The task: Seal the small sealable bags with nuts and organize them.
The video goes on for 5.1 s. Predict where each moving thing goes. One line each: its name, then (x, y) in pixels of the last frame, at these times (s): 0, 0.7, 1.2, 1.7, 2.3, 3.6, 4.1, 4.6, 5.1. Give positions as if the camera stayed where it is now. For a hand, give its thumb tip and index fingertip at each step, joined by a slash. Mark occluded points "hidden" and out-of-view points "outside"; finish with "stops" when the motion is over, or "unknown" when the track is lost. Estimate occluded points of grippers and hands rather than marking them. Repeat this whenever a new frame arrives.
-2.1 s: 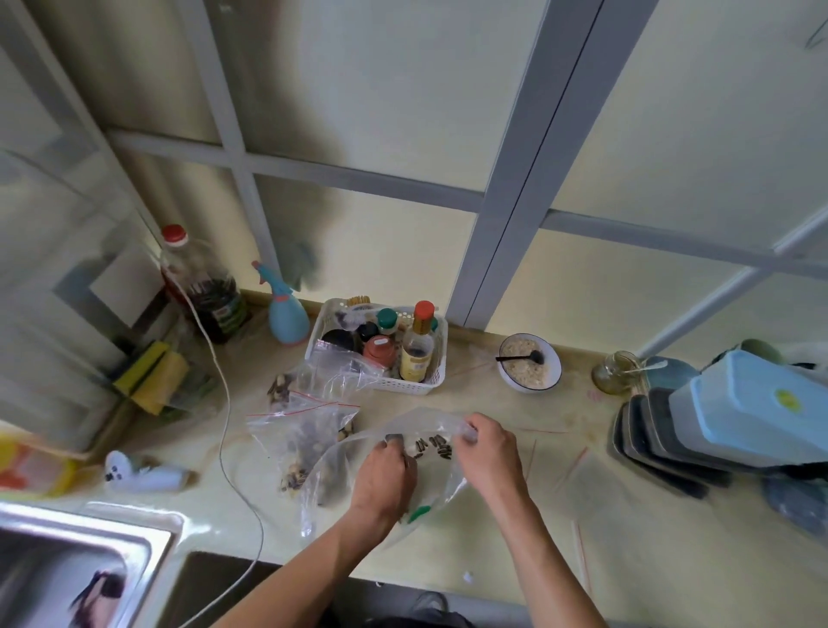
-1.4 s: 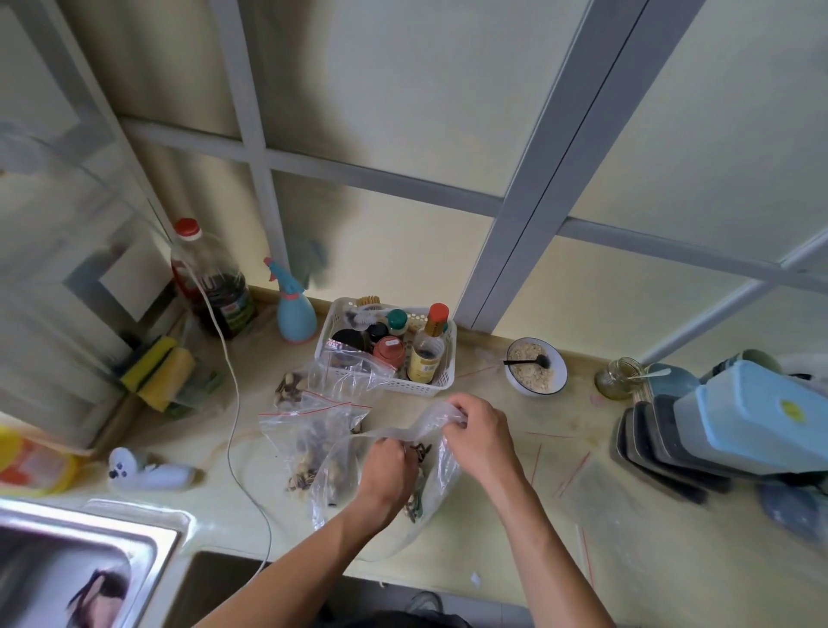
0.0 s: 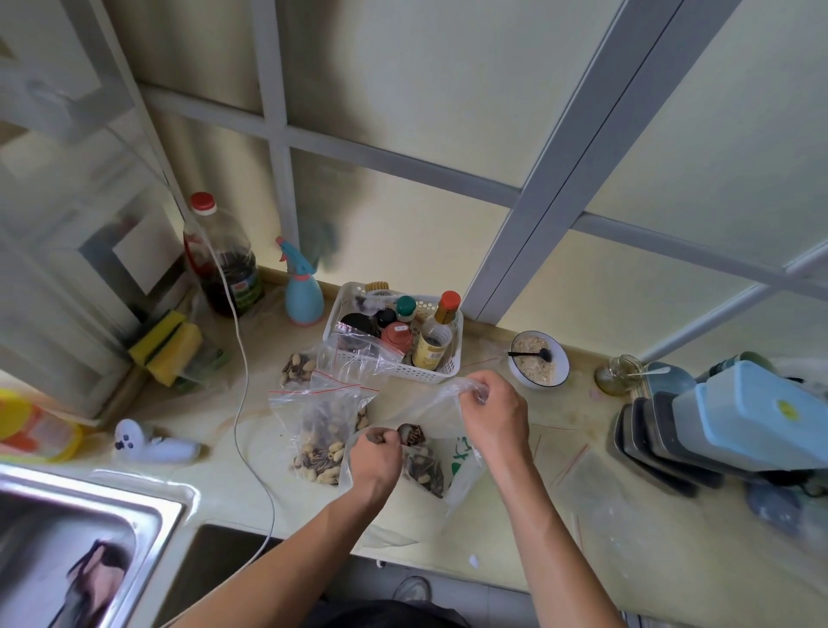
large clear plastic bag with green markings: (420, 460) (431, 465) (458, 462) (458, 462) (458, 462) (452, 447) (452, 454) (461, 455) (456, 445)
small zip bag of mixed nuts and seeds: (422, 470) (431, 475) (439, 470) (438, 479) hidden (443, 474) (443, 475) hidden hidden
metal spoon: (400, 435) (413, 443) (425, 443) (454, 453) (478, 414) (548, 503) (537, 523) (529, 519) (517, 496)
left hand: (388, 444)/(389, 458) (412, 446)/(419, 451) (444, 480)/(436, 467) (403, 480)/(416, 470) (409, 440)/(411, 445) (440, 478)/(431, 487) (440, 491)/(441, 487) (461, 494)/(459, 510) (442, 466)/(437, 475)
right hand: (471, 387)/(467, 382) (454, 421)/(462, 384) (418, 500)/(440, 458) (463, 452)/(467, 452) (509, 416)/(503, 407) (596, 506)/(589, 500) (583, 524)/(575, 519) (567, 527)/(560, 520) (555, 503)/(549, 496)

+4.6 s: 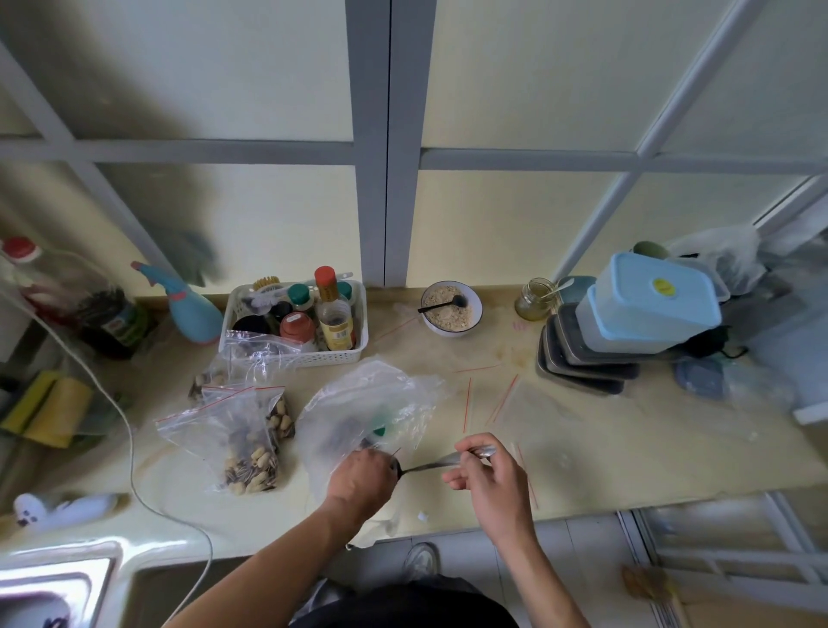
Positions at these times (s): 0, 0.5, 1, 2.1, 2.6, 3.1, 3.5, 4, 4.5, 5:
large clear plastic bag with green markings: (365, 425) (361, 416) (361, 413) (373, 424) (376, 425) (386, 425) (387, 428) (381, 424) (376, 420) (383, 413)
small zip bag of mixed nuts and seeds: hidden hidden hidden (375, 454) (380, 446) hidden hidden hidden (373, 442) (382, 435)
metal spoon: (433, 465) (419, 447) (435, 440) (458, 443) (456, 439) (456, 450) (453, 449) (406, 451) (388, 429) (409, 385)
left hand: (381, 460)/(387, 476) (359, 439)/(361, 449) (369, 433)/(376, 451) (375, 471)/(372, 463) (381, 445)/(385, 452) (413, 458)/(390, 460) (407, 464)/(416, 463) unknown
right hand: (472, 460)/(461, 456) (457, 442)/(447, 437) (484, 432)/(472, 429) (506, 435)/(496, 432) (502, 425)/(492, 424) (502, 434)/(493, 435) (489, 436)/(481, 434) (421, 464)/(394, 463) (418, 465)/(390, 470) (440, 402)/(411, 402)

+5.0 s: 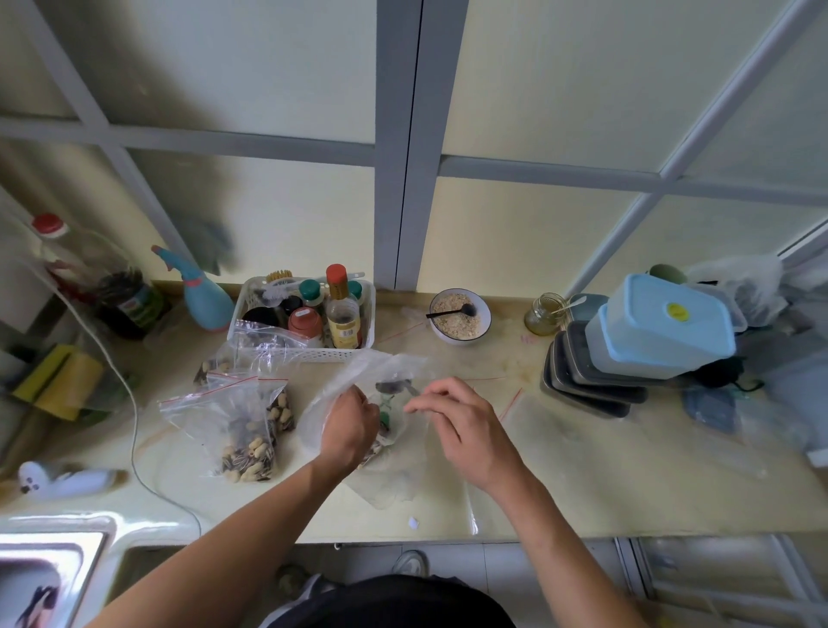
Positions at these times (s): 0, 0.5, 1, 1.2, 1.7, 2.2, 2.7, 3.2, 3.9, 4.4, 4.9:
large clear plastic bag with green markings: (382, 414) (380, 397) (386, 405) stops
small zip bag of mixed nuts and seeds: (379, 436) (393, 419) (394, 406) (409, 400) (434, 388) (295, 422) (255, 411) (254, 380) (306, 376) (313, 374) (314, 370)
metal spoon: (409, 388) (420, 396) (435, 426) (450, 433) hidden hidden hidden hidden hidden hidden hidden
left hand: (367, 408)/(366, 414) (367, 401)/(372, 405) (379, 398)/(381, 397) (392, 399)/(395, 397) (367, 375)/(385, 386) (292, 398)/(294, 395) (240, 391)/(251, 396) (238, 339)/(249, 360) (287, 325)/(297, 342) (287, 330)/(313, 346) (279, 327)/(300, 343)
right hand: (439, 408)/(410, 406) (446, 390)/(438, 382) (457, 431)/(460, 426) (466, 427)/(463, 410) (437, 384)/(448, 388) (310, 408)/(329, 406) (286, 393)/(286, 391) (296, 363)/(286, 373) (348, 332)/(336, 345) (360, 333)/(348, 349) (356, 338)/(345, 347)

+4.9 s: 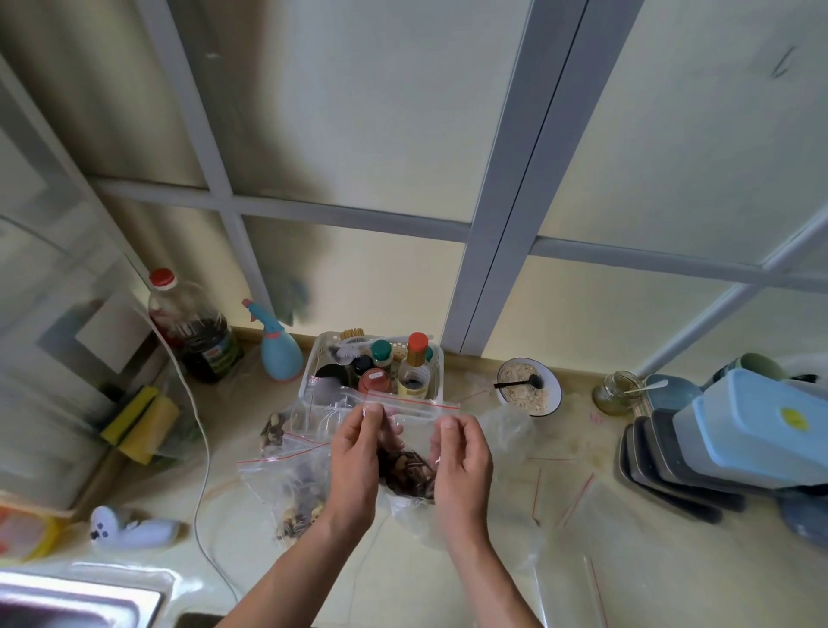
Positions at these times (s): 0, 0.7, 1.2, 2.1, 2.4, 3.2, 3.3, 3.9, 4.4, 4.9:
small zip bag of mixed nuts and seeds: (408, 453) (398, 436) (406, 435) (405, 434) (409, 441) (422, 468) (421, 467) (417, 453) (417, 456) (415, 465)
left hand: (376, 404)/(395, 423) (387, 399)/(391, 410) (417, 424)/(418, 422) (357, 374)/(380, 396) (363, 381)/(386, 404) (431, 418)/(430, 419) (426, 420)/(425, 416) (424, 412)/(419, 422) (428, 412)/(423, 423) (434, 414)/(422, 428)
right hand: (449, 420)/(438, 430) (449, 404)/(436, 412) (438, 401)/(429, 412) (450, 402)/(427, 428) (456, 399)/(436, 422) (441, 405)/(430, 432) (439, 407)/(432, 435) (441, 407)/(436, 421) stops

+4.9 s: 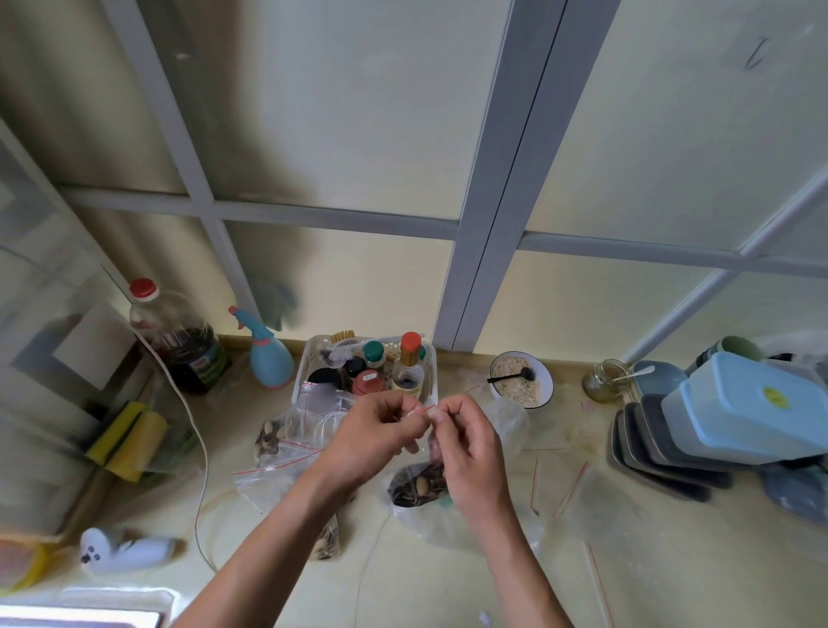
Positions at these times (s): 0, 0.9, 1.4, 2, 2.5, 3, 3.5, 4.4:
small zip bag of mixed nuts and seeds: (418, 466) (421, 456) (412, 455) (411, 439) (411, 456) (412, 466) stops
left hand: (434, 414)/(422, 428) (425, 412)/(418, 425) (420, 416)/(413, 429) (423, 407)/(414, 418) (424, 412)/(416, 428) (424, 416)/(412, 435) (414, 423)/(404, 443) (421, 423)/(410, 437)
right hand: (437, 410)/(431, 421) (443, 411)/(442, 423) (432, 410)/(425, 417) (430, 407)/(420, 413) (430, 412)/(423, 423) (432, 417)/(426, 428) (431, 426)/(430, 431) (431, 426)/(420, 429)

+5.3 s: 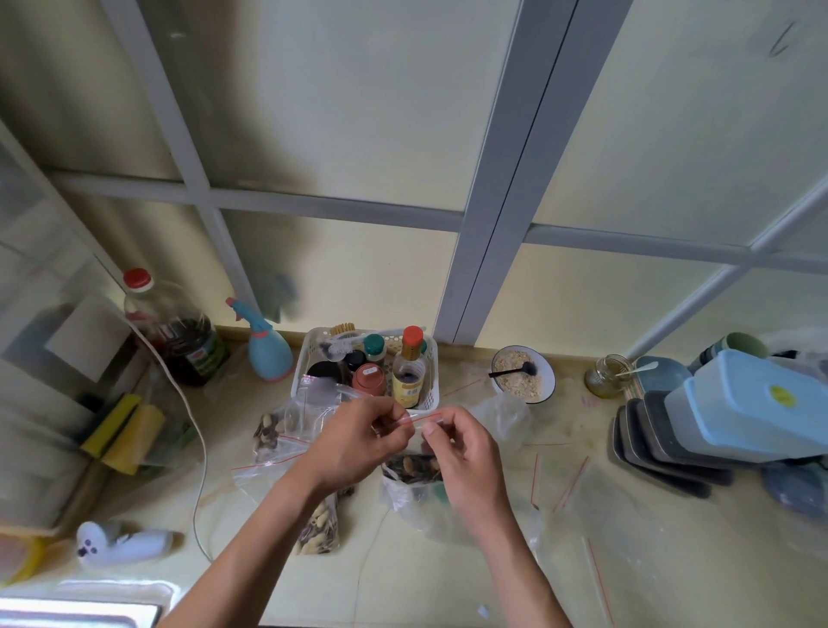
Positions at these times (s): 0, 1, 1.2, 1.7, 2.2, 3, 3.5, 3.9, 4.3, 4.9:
small zip bag of mixed nuts and seeds: (413, 452) (423, 455) (421, 459) (422, 462) (429, 459) (428, 440) (432, 450) (416, 471) (414, 466) (407, 473)
left hand: (412, 425)/(400, 439) (410, 432)/(405, 439) (407, 430)/(403, 441) (398, 434)/(395, 441) (404, 429)/(387, 436) (421, 412)/(418, 416) (430, 424)/(430, 431) (423, 432)/(417, 447) (412, 448)/(402, 460) (395, 451)/(389, 462)
right hand: (427, 424)/(426, 429) (445, 426)/(442, 432) (443, 426)/(440, 431) (447, 429)/(446, 436) (458, 426)/(456, 432) (469, 421)/(470, 419) (446, 427)/(447, 435) (436, 433)/(434, 439) (445, 443)/(442, 448) (453, 456)/(455, 465)

